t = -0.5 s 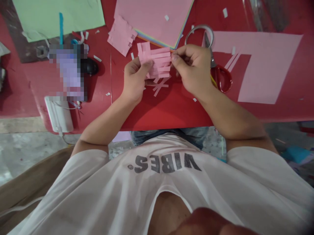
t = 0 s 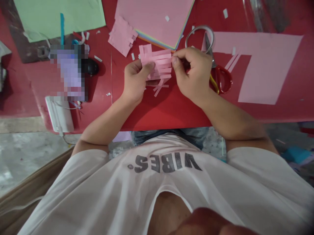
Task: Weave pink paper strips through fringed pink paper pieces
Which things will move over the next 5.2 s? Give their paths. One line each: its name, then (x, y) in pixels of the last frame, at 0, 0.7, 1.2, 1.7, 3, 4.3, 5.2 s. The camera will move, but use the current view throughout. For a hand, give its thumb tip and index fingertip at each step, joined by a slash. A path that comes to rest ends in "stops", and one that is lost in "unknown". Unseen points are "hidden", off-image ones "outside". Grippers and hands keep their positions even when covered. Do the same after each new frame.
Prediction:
pink fringed woven paper piece: (156, 63) (157, 63) (158, 63) (159, 63) (151, 54) (154, 58) (154, 59)
left hand: (153, 61)/(154, 67) (154, 62)/(155, 67) (155, 62)/(155, 68) (156, 63)/(156, 68) (149, 58)/(150, 54) (150, 59)/(153, 57) (152, 59)/(155, 58)
right hand: (176, 58)/(171, 65) (173, 56)/(171, 63) (178, 54)/(175, 61) (172, 55)/(175, 61) (161, 75)/(162, 78) (169, 63)/(170, 56) (165, 71)/(167, 55)

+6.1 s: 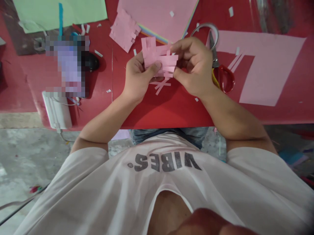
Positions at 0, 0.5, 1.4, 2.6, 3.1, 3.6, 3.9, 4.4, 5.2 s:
pink fringed woven paper piece: (159, 58) (159, 58) (157, 58) (160, 60) (155, 52) (156, 50) (156, 51) stops
left hand: (162, 64)/(160, 55) (161, 62)/(159, 56) (162, 62)/(160, 55) (158, 61)/(159, 56) (154, 58)/(151, 52) (153, 57)/(150, 51) (155, 58)/(149, 52) (163, 64)/(152, 49) (159, 66)/(152, 54)
right hand: (166, 69)/(172, 54) (167, 67)/(171, 58) (165, 74)/(167, 57) (172, 60)/(177, 57) (187, 52)/(184, 59) (175, 60)/(174, 69) (173, 59)/(173, 71) (171, 62)/(171, 71) (166, 65)/(169, 75)

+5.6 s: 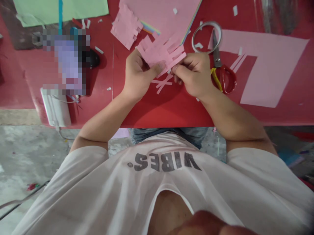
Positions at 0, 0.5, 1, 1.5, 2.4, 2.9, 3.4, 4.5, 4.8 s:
pink fringed woven paper piece: (161, 53) (161, 55) (161, 53) (161, 54) (162, 57) (161, 55) (162, 51) (159, 66) (158, 67)
left hand: (163, 67)/(158, 54) (164, 70)/(160, 53) (165, 70)/(162, 51) (166, 68)/(162, 56) (167, 65)/(160, 59) (164, 62)/(158, 55) (165, 56)/(157, 51) (166, 72)/(168, 50) (168, 67)/(170, 58)
right hand: (168, 65)/(175, 78) (168, 67)/(177, 81) (172, 61)/(177, 70) (169, 70)/(171, 56) (170, 70)/(170, 62) (173, 68)/(179, 40) (175, 62)/(176, 68) (167, 71)/(169, 72) (164, 76)/(170, 74)

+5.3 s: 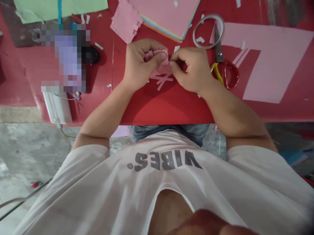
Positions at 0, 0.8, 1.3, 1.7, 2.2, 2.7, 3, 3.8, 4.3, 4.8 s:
pink fringed woven paper piece: (158, 62) (158, 58) (171, 38) (177, 32) (173, 45) (170, 44) (171, 44) (171, 47) (171, 48) (172, 52)
left hand: (166, 53)/(168, 52) (160, 44)/(159, 47) (156, 48)/(151, 36) (163, 50)/(155, 39) (159, 46)/(153, 51) (157, 49)/(152, 46) (164, 57)/(152, 48) (164, 57)/(154, 45) (166, 64)/(156, 51) (168, 67)/(162, 53)
right hand: (165, 68)/(171, 69) (165, 65)/(170, 52) (188, 44)/(197, 20) (186, 46)/(199, 16) (186, 50)/(193, 38) (181, 54)/(194, 27) (182, 54)/(192, 25) (184, 61)/(187, 37) (183, 61)/(186, 45) (175, 67)/(185, 40)

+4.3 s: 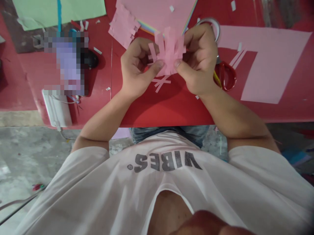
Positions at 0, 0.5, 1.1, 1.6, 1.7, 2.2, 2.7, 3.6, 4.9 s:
pink fringed woven paper piece: (167, 53) (168, 56) (168, 62) (167, 59) (166, 58) (167, 61) (166, 65) (163, 65) (161, 65)
left hand: (163, 68)/(153, 55) (164, 71)/(158, 57) (164, 72)/(160, 60) (165, 66)/(160, 60) (165, 65)/(160, 57) (166, 70)/(163, 56) (167, 71)/(164, 62) (161, 57)/(163, 61) (167, 60)/(163, 62)
right hand: (178, 65)/(181, 50) (171, 71)/(180, 45) (170, 74)/(177, 60) (175, 70)/(175, 54) (176, 66)/(176, 52) (176, 61)/(176, 57) (171, 64)/(175, 61) (167, 66)/(172, 65) (162, 73)/(172, 68)

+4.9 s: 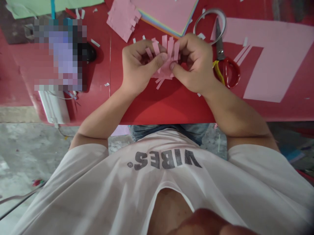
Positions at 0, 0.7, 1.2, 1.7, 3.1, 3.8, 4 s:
pink fringed woven paper piece: (163, 59) (164, 59) (163, 60) (169, 50) (173, 54) stops
left hand: (169, 54)/(165, 56) (165, 48)/(165, 56) (165, 48)/(164, 56) (159, 54)/(158, 45) (173, 69)/(164, 57) (173, 68)/(166, 57) (173, 68)/(167, 59)
right hand: (164, 68)/(175, 62) (168, 66)/(176, 62) (163, 73)/(173, 63) (175, 61)/(181, 54) (178, 54)/(187, 55) (176, 55)/(189, 55) (176, 55)/(190, 55)

